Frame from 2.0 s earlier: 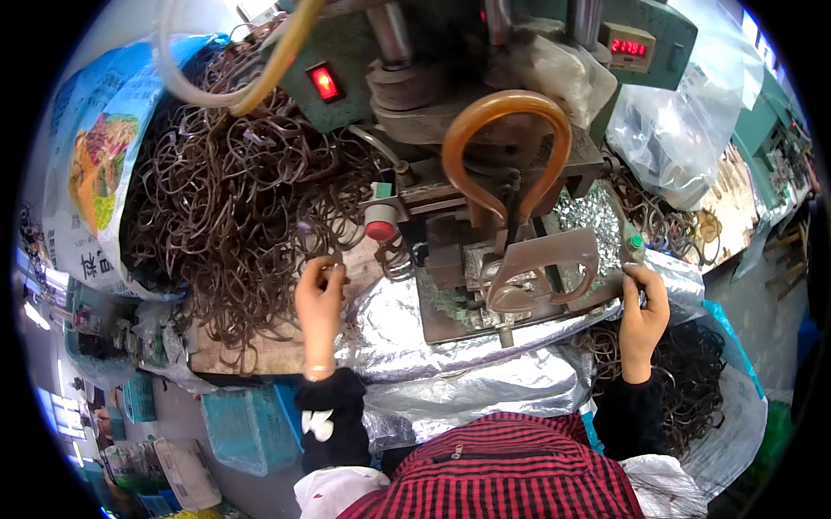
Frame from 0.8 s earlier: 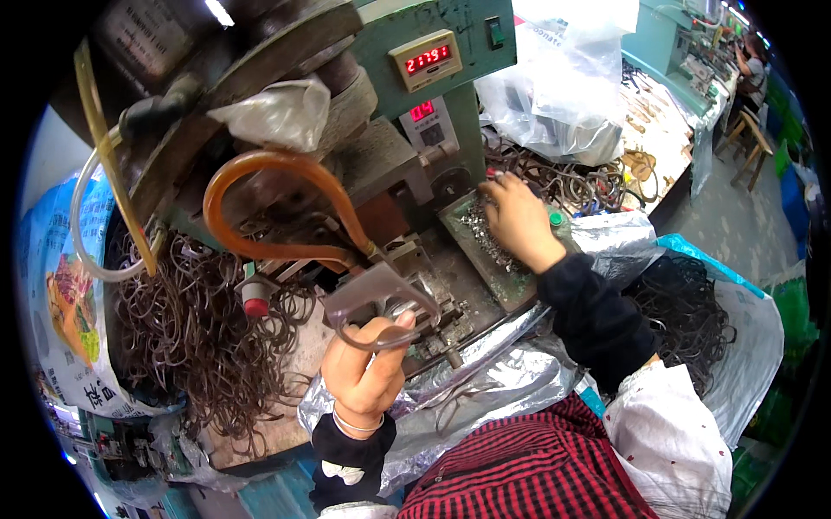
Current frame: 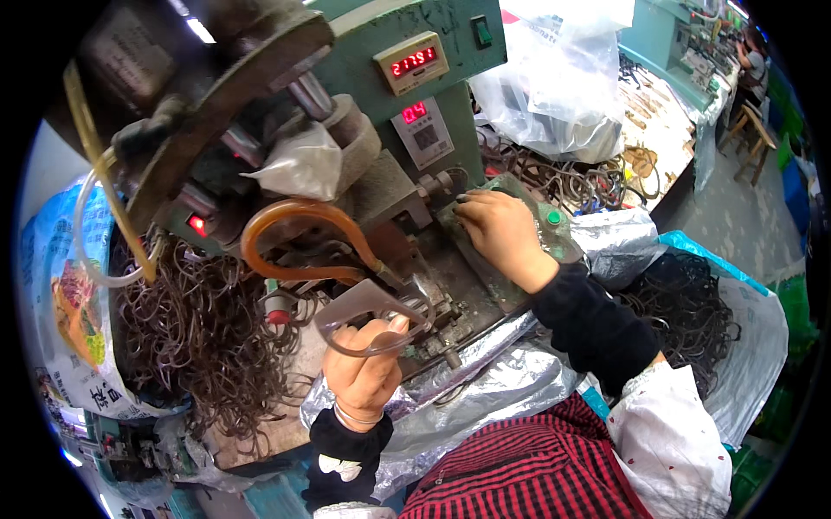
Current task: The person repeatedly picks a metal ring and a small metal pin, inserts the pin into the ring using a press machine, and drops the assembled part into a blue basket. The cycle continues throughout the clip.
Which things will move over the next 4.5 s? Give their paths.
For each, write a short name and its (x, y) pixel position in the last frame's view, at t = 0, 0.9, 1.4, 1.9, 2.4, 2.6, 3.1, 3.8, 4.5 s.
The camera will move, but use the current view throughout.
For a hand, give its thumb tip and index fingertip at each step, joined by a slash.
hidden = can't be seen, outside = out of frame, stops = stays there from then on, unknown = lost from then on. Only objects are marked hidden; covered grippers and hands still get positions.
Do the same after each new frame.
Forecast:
brown eyeglass frame: (373, 319) (435, 313) (435, 313) (435, 313) hidden hidden hidden hidden hidden
brown eyeglass frame: hidden (297, 350) (270, 331) (226, 284) (379, 314) (373, 322) stops
brown eyeglass frame: hidden hidden hidden hidden hidden hidden hidden (290, 340) (267, 331)
left hand: (383, 334)/(401, 324) (284, 347)/(282, 336) (282, 355)/(269, 341) (252, 321)/(231, 297) (390, 334)/(405, 321) (383, 333)/(399, 323) (339, 394)/(338, 379) (283, 342)/(282, 334) (279, 354)/(262, 337)
right hand: (471, 219)/(472, 215) (558, 257)/(555, 248) (420, 274)/(421, 237) (401, 285)/(402, 243) (510, 239)/(510, 226) (506, 224)/(512, 216) (491, 234)/(494, 229) (553, 242)/(553, 233) (416, 273)/(417, 234)

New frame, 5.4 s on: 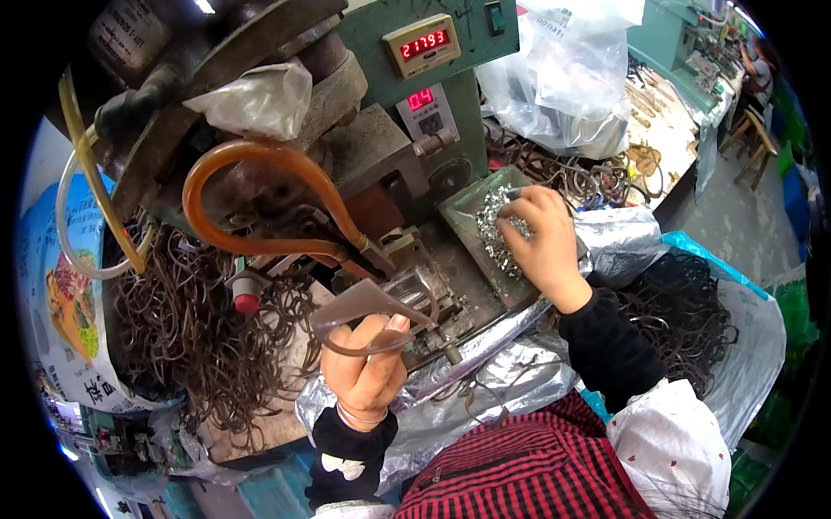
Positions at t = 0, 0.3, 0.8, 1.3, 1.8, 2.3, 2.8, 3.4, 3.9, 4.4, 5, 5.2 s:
brown eyeglass frame: (373, 318) (365, 315) (366, 324) (376, 323) (388, 327) (388, 327) (388, 327) (388, 327) hidden hidden hidden hidden
brown eyeglass frame: hidden hidden hidden hidden hidden (301, 337) (301, 335) (354, 296) (373, 316) (385, 321) stops
brown eyeglass frame: hidden hidden hidden hidden hidden hidden hidden hidden hidden (297, 340) (322, 363) (332, 355)
left hand: (384, 328)/(403, 320) (377, 330)/(392, 331) (381, 335)/(399, 326) (389, 335)/(407, 328) (264, 379)/(254, 365) (299, 336)/(298, 330) (285, 350)/(299, 342) (373, 329)/(381, 318) (381, 325)/(396, 325) (280, 363)/(271, 347) (321, 354)/(322, 346) (337, 355)/(330, 359)
right hand: (508, 222)/(512, 215) (481, 249)/(477, 237) (526, 251)/(527, 246) (526, 210)/(526, 202) (509, 228)/(507, 218) (592, 252)/(591, 243) (418, 269)/(419, 236) (472, 262)/(462, 233) (502, 226)/(504, 218) (541, 206)/(528, 208) (572, 267)/(568, 258) (460, 267)/(445, 250)

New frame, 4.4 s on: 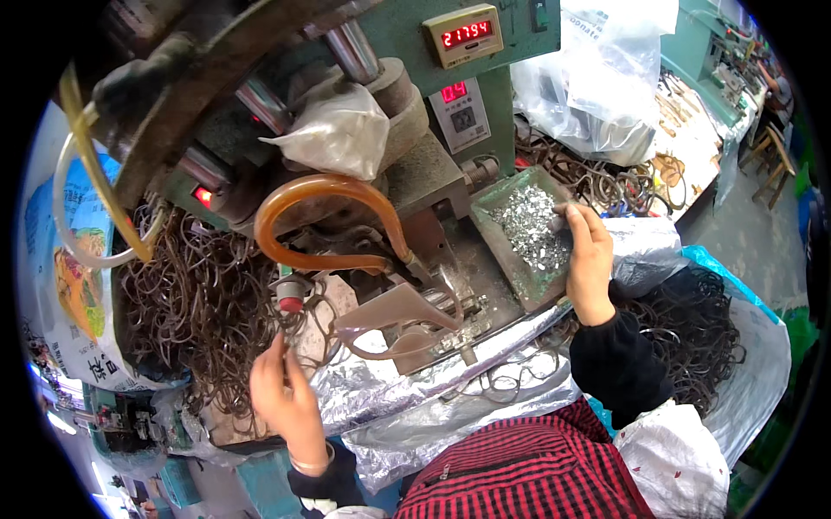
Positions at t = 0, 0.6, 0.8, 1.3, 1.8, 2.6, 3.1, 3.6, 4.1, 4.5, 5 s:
brown eyeglass frame: (309, 332) (332, 355) (343, 347) (219, 339) (389, 307) (430, 299) (430, 299) (430, 299) (430, 299) hidden hidden
brown eyeglass frame: hidden hidden hidden hidden hidden hidden hidden (239, 279) (281, 319) (370, 309) (390, 318)
left hand: (290, 354)/(282, 338) (332, 345)/(334, 338) (347, 348)/(340, 352) (242, 353)/(210, 324) (401, 324)/(416, 324) (330, 382)/(323, 370) (302, 271)/(303, 274) (257, 295)/(241, 299) (284, 334)/(263, 326) (386, 340)/(394, 328) (398, 332)/(429, 322)
right hand: (566, 209)/(552, 210) (593, 275)/(591, 266) (483, 269)/(470, 250) (424, 278)/(425, 226) (529, 237)/(531, 221) (525, 216)/(526, 212) (527, 228)/(525, 218) (456, 249)/(448, 232) (425, 291)/(430, 235) (558, 266)/(569, 244) (539, 213)/(542, 214)

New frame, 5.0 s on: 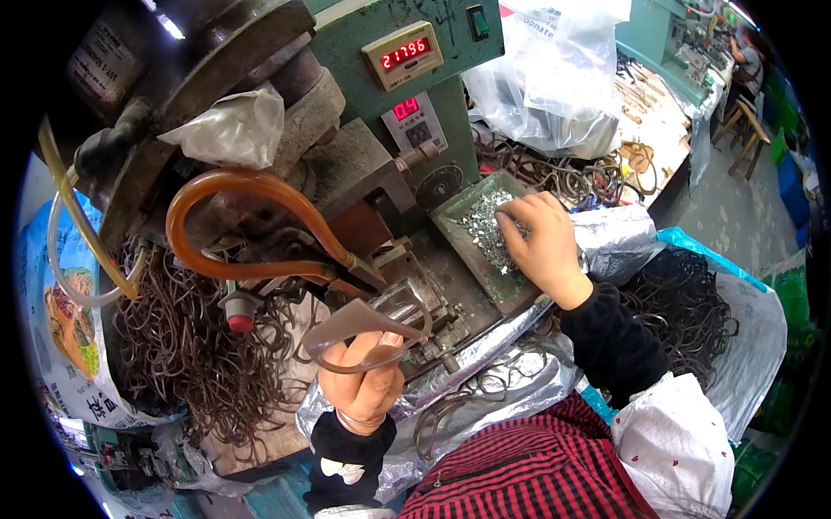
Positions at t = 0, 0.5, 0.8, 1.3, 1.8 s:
brown eyeglass frame: (366, 332) (376, 317) (398, 327) stops
left hand: (377, 345)/(402, 333) (369, 376)/(375, 358) (248, 375)/(243, 362) (302, 349)/(300, 342) (290, 354)/(278, 342)
right hand: (506, 216)/(510, 215) (483, 225)/(483, 217) (525, 205)/(522, 206) (578, 259)/(576, 249) (406, 280)/(406, 250)

